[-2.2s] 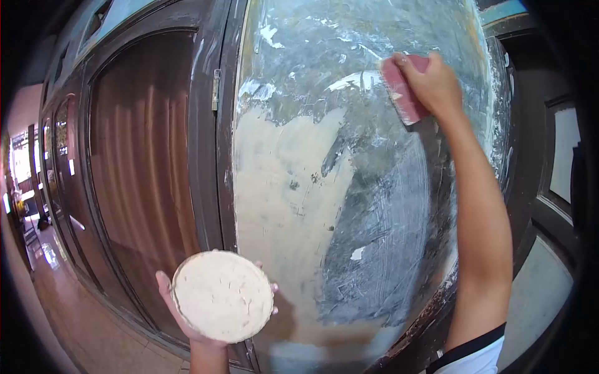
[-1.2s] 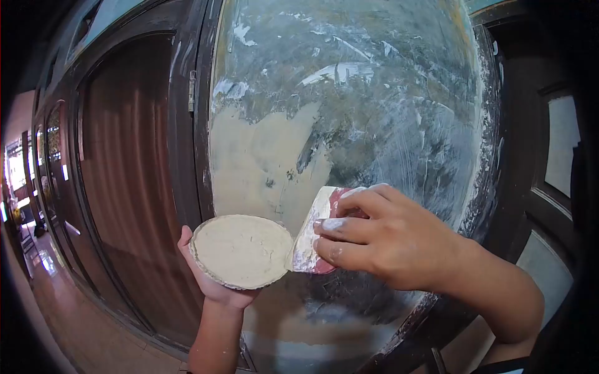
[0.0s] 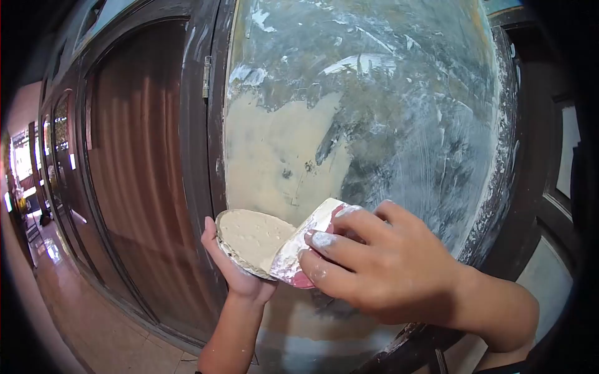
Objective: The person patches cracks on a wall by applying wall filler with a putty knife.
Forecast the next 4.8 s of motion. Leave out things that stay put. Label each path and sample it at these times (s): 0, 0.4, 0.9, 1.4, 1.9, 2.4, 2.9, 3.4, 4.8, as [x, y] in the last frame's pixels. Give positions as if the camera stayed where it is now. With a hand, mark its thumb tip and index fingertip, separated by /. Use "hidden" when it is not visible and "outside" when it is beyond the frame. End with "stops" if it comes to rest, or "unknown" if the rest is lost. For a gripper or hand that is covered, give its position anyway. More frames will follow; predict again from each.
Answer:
red plastic putty scraper: [314, 243] [329, 146] [313, 158] [342, 129] [374, 114] [360, 127] [333, 153] [300, 185] [325, 204]
round tub of wall filler: [256, 244] [243, 260] [169, 294] [158, 293] [149, 293] [135, 295] [124, 296] hidden [170, 330]
left hand: [205, 222]/[252, 210] [175, 240]/[248, 213] [103, 271]/[162, 228] [98, 283]/[150, 237] [99, 276]/[140, 240] [90, 278]/[128, 246] [81, 292]/[126, 258] unknown
right hand: [343, 279]/[322, 262] [346, 145]/[343, 131] [310, 153]/[327, 131] [332, 116]/[357, 99] [369, 89]/[397, 90] [364, 97]/[392, 98] [329, 136]/[361, 128] [295, 178]/[323, 166] [316, 203]/[342, 187]

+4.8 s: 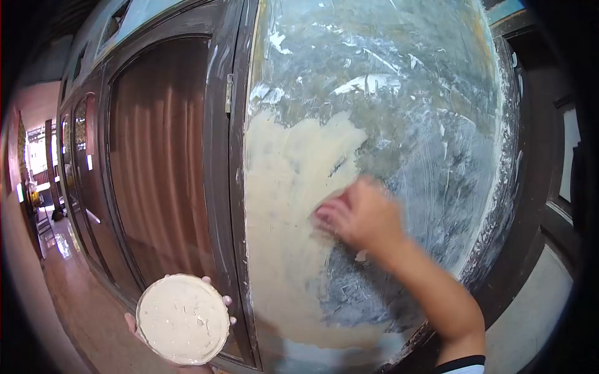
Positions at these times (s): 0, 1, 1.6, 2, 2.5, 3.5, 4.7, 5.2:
red plastic putty scraper: [333, 212] [370, 163] [328, 212] [394, 125] [407, 110] [406, 102] [429, 276] [436, 269]
round tub of wall filler: [183, 319] [166, 328] [159, 329] [154, 332] [154, 335] [198, 347] [338, 298] [350, 283]
left hand: [126, 316]/[177, 275] [111, 323]/[154, 283] [108, 328]/[145, 286] [105, 329]/[140, 288] [103, 328]/[141, 289] [139, 343]/[178, 302] [280, 277]/[348, 255] [285, 261]/[355, 237]
right hand: [325, 211]/[349, 197] [365, 141]/[390, 136] [320, 207]/[342, 190] [393, 98]/[419, 99] [400, 90]/[424, 95] [402, 76]/[426, 85] [437, 309]/[426, 301] [448, 298]/[436, 287]

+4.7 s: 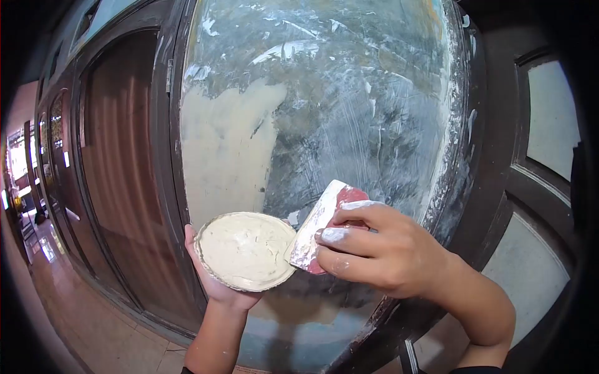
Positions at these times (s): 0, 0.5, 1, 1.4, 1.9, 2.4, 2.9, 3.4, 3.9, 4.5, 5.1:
red plastic putty scraper: [328, 226] [331, 217] [330, 228] [333, 230] [326, 247] [332, 153] [289, 123] [290, 128] [281, 137] [285, 133] [280, 143]
round tub of wall filler: [246, 252] [254, 235] [254, 242] [260, 244] [266, 247] [225, 288] [126, 258] [160, 263] [149, 279] [129, 288] [107, 297]
left hand: [190, 227]/[253, 207] [193, 211]/[257, 188] [194, 217]/[259, 195] [199, 222]/[260, 199] [211, 223]/[263, 207] [164, 268]/[236, 237] [88, 294]/[108, 225] [114, 285]/[142, 229] [105, 297]/[127, 244] [96, 310]/[110, 257] [80, 326]/[89, 267]
right hand: [345, 268]/[324, 255] [354, 254]/[331, 238] [350, 270]/[327, 251] [345, 280]/[326, 260] [341, 297]/[325, 278] [349, 131]/[354, 127] [275, 110]/[310, 99] [266, 117]/[314, 103] [259, 127]/[305, 112] [262, 118]/[310, 109] [262, 129]/[306, 115]

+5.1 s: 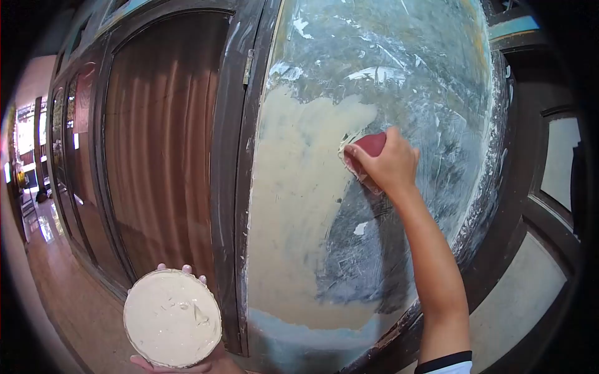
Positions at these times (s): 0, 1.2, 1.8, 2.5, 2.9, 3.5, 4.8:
red plastic putty scraper: [366, 159] [368, 148] [394, 147] [383, 169] [375, 175] [398, 131] [406, 102]
round tub of wall filler: [172, 319] [190, 297] [174, 292] hidden hidden [154, 299] [209, 280]
left hand: [130, 358]/[142, 280] [148, 333]/[162, 263] [127, 330]/[144, 252] unknown
right hand: [354, 143]/[389, 137] [358, 137]/[387, 130] [390, 128]/[413, 134] [374, 158]/[400, 153] [365, 168]/[392, 159] [393, 115]/[415, 120] [401, 82]/[423, 91]

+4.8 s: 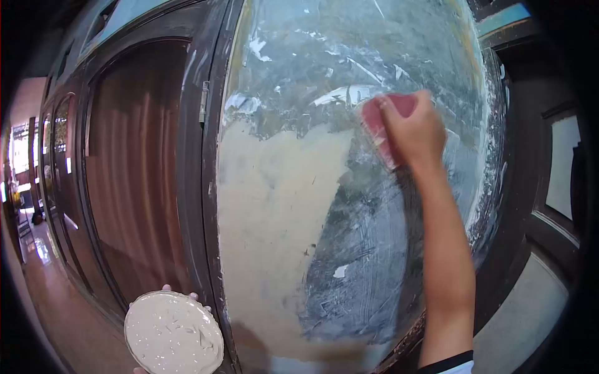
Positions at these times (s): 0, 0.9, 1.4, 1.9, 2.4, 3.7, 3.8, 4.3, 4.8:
red plastic putty scraper: [387, 125] [306, 247] [306, 225] [350, 228] [344, 313] [319, 339] [315, 342] [313, 335] [311, 338]
round tub of wall filler: [173, 336] [182, 331] [176, 336] [229, 339] [256, 323] [182, 358] [172, 359] [168, 369] [174, 372]
left hand: [142, 364]/[141, 292] [138, 360]/[147, 293] [129, 355]/[142, 295] [165, 322]/[217, 285] [199, 297]/[264, 282] [141, 339]/[181, 318] [126, 348]/[164, 321] [125, 355]/[159, 331] [133, 358]/[164, 338]
right hand: [377, 101]/[407, 109] [296, 253]/[317, 232] [295, 231]/[318, 207] [345, 226]/[376, 200] [367, 342]/[353, 332] [335, 337]/[330, 333] [329, 338]/[324, 335] [324, 330]/[323, 327] [322, 335]/[321, 330]

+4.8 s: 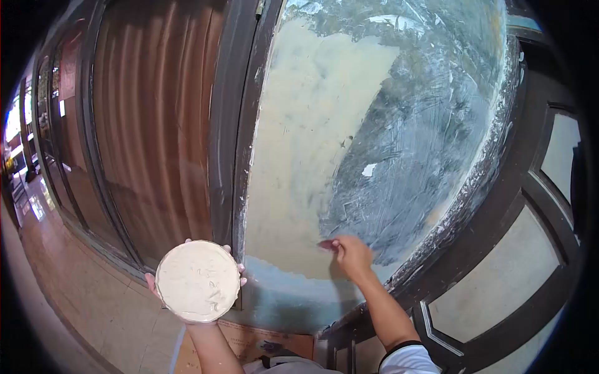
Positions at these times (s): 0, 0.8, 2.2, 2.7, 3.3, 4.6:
red plastic putty scraper: [328, 245] [313, 270] [310, 268] [320, 260] [340, 230] [321, 319]
round tub of wall filler: [197, 281] [198, 279] [195, 284] [208, 282] [199, 292] [288, 354]
left hand: [147, 274]/[189, 237] [150, 271]/[190, 237] [146, 282]/[181, 243] [158, 277]/[197, 241] [149, 297]/[185, 252] [242, 349]/[278, 328]
right hand: [339, 243]/[339, 237] [320, 265]/[323, 262] [317, 266]/[318, 262] [324, 264]/[324, 262] [345, 232]/[346, 229] [323, 307]/[316, 308]

